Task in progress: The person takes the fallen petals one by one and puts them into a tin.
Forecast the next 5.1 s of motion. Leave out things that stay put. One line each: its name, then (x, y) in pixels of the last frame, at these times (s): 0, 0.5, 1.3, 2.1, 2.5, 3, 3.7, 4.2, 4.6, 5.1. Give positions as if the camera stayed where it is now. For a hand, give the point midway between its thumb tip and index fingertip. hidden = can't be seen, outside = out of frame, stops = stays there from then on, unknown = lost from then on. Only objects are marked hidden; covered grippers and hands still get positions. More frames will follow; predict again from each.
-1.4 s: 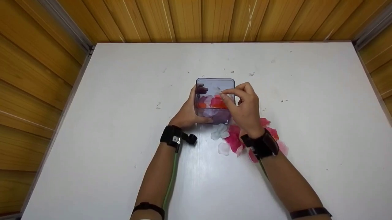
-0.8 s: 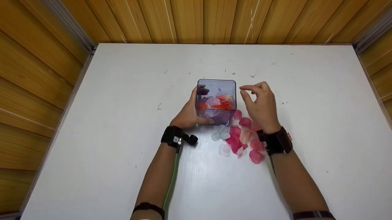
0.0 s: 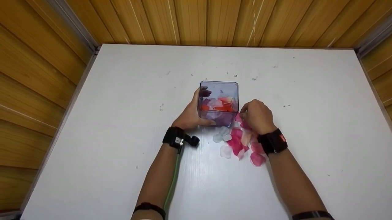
pink petal: (239, 117) (243, 96) (217, 102) (217, 102) (217, 102) (217, 102) hidden hidden hidden hidden
deep pink petal: (267, 126) (267, 126) (267, 126) (267, 126) (268, 114) (231, 92) (216, 101) stops
right hand: (246, 116) (254, 96) (236, 93) (275, 131) (276, 120) (241, 99) (250, 98) (267, 131) (269, 134) (269, 137)

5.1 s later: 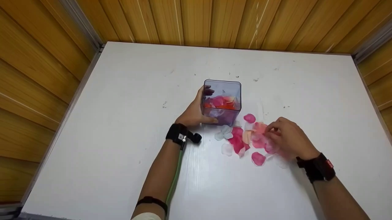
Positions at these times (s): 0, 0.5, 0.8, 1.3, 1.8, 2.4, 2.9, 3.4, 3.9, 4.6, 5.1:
salmon pink petal: (260, 128) (261, 106) (239, 86) (220, 99) stops
round magenta petal: (249, 118) (249, 118) (249, 118) (249, 118) (249, 118) (250, 116) (243, 93) (212, 98) stops
pale pink petal: hidden (253, 128) (253, 128) (253, 128) (253, 128) (253, 128) (253, 128) (253, 128) (253, 128) (254, 127) (258, 109)
peach petal: (247, 136) (247, 136) (247, 136) (247, 136) (247, 136) (247, 136) (247, 136) (247, 136) (247, 136) (247, 136) (254, 120)
right hand: (270, 136) (268, 111) (247, 95) (238, 99) (263, 122) (256, 119) (251, 97) (225, 94) (257, 102) (261, 134) (268, 112)

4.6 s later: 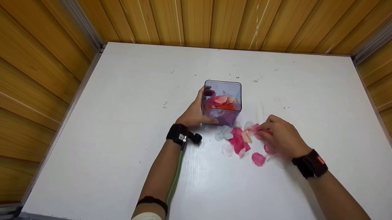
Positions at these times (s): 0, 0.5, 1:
pale pink petal: (254, 128) (258, 110) (227, 89)
peach petal: (247, 136) (253, 121) (252, 124)
right hand: (261, 134) (268, 113) (237, 95)

